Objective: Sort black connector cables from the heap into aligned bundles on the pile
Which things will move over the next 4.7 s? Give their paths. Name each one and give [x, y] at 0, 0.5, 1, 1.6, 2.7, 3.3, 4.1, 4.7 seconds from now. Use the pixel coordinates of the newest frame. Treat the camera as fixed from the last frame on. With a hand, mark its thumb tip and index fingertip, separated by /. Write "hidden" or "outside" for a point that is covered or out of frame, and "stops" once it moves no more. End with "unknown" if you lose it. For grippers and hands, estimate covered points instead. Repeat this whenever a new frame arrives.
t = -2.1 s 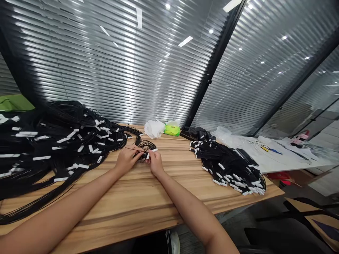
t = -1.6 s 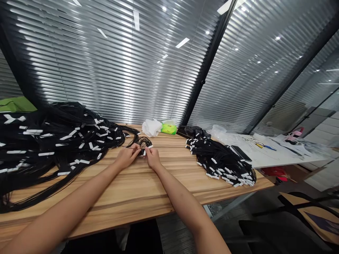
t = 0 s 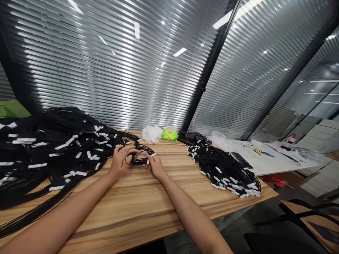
left hand: [132, 155]/[138, 152] [132, 152]/[130, 142] [139, 160]/[145, 158] [141, 158]/[141, 158] [135, 159]/[139, 160] [138, 158]/[139, 158] [134, 156]/[137, 159] [141, 162]/[147, 152]

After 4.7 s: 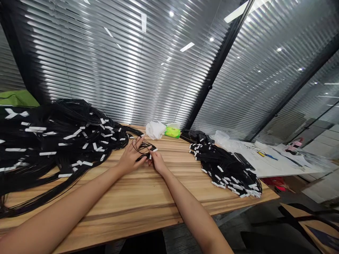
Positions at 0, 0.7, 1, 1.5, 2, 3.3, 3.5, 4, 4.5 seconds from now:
black cable bundle with white connectors: [146, 148] [153, 144] [147, 146] [149, 146] [147, 146] [146, 145] [144, 147] [142, 151] [142, 151]
left hand: [144, 156]/[151, 147] [136, 143]/[138, 143] [137, 146]/[138, 144] [147, 159]/[145, 140] [143, 153]/[145, 152] [133, 146]/[133, 149] [131, 145]/[132, 149] [132, 145]/[134, 145] [135, 151]/[136, 150]
right hand: [150, 148]/[148, 156] [160, 145]/[158, 152] [153, 147]/[152, 156] [152, 147]/[150, 156] [150, 148]/[148, 156] [155, 146]/[156, 150] [154, 148]/[155, 152] [151, 149]/[151, 154] [152, 148]/[150, 153]

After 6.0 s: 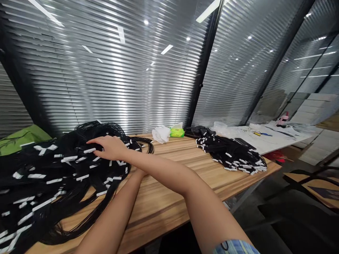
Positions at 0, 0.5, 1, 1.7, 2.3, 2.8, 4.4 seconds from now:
right hand: [93, 151]/[87, 143] [93, 159]/[96, 157] [134, 158]/[135, 162] [223, 149]/[228, 146] [240, 137]/[246, 137] [258, 130]/[260, 125] [234, 121]/[231, 122]

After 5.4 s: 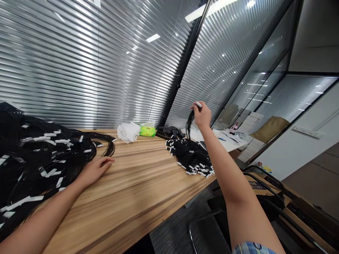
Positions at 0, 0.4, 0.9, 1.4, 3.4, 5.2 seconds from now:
black cable bundle with white connectors: [189, 123] [125, 131] [118, 142] [117, 148] [115, 150] [120, 152]
left hand: [112, 162]/[114, 160] [113, 159]/[121, 165] [107, 153]/[116, 154] [116, 165]/[117, 170] [114, 156]/[116, 160] [121, 162]/[126, 167]
right hand: [194, 106]/[192, 103] [156, 116]/[155, 118] [123, 157]/[120, 158] [119, 165]/[112, 172] [118, 162]/[112, 171] [116, 172]/[110, 178]

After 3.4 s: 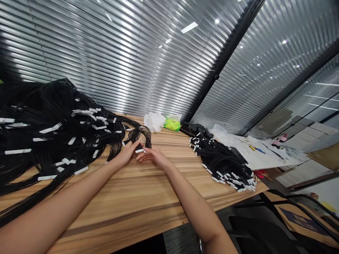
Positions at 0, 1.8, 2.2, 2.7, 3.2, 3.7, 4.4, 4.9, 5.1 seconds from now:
black cable bundle with white connectors: [142, 134] [146, 136] [143, 140] [136, 137] [134, 138] [137, 137] [145, 127] [149, 128] [155, 127]
left hand: [140, 139]/[141, 144] [147, 147]/[150, 152] [147, 152]/[148, 160] [140, 150]/[145, 145] [140, 148]/[145, 144] [142, 142]/[148, 142] [146, 143]/[143, 145] [136, 136]/[135, 140] [128, 132]/[124, 140]
right hand: [144, 146]/[137, 153] [141, 155]/[134, 159] [138, 164]/[131, 171] [143, 149]/[140, 151] [140, 148]/[137, 151] [141, 147]/[139, 151] [151, 142]/[147, 147] [155, 141]/[152, 144] [159, 139]/[157, 143]

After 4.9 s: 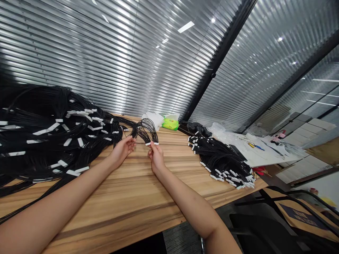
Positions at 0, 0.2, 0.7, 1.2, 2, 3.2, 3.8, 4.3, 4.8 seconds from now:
black cable bundle with white connectors: [146, 128] [153, 127] [154, 124] [145, 124] [143, 127] [149, 123] [144, 125] [143, 126] [151, 127]
left hand: [133, 136]/[132, 140] [125, 132]/[121, 140] [135, 143]/[132, 131] [139, 144]/[141, 145] [141, 144]/[139, 147] [135, 139]/[138, 134] [140, 143]/[140, 144] [141, 143]/[140, 145] [131, 137]/[131, 144]

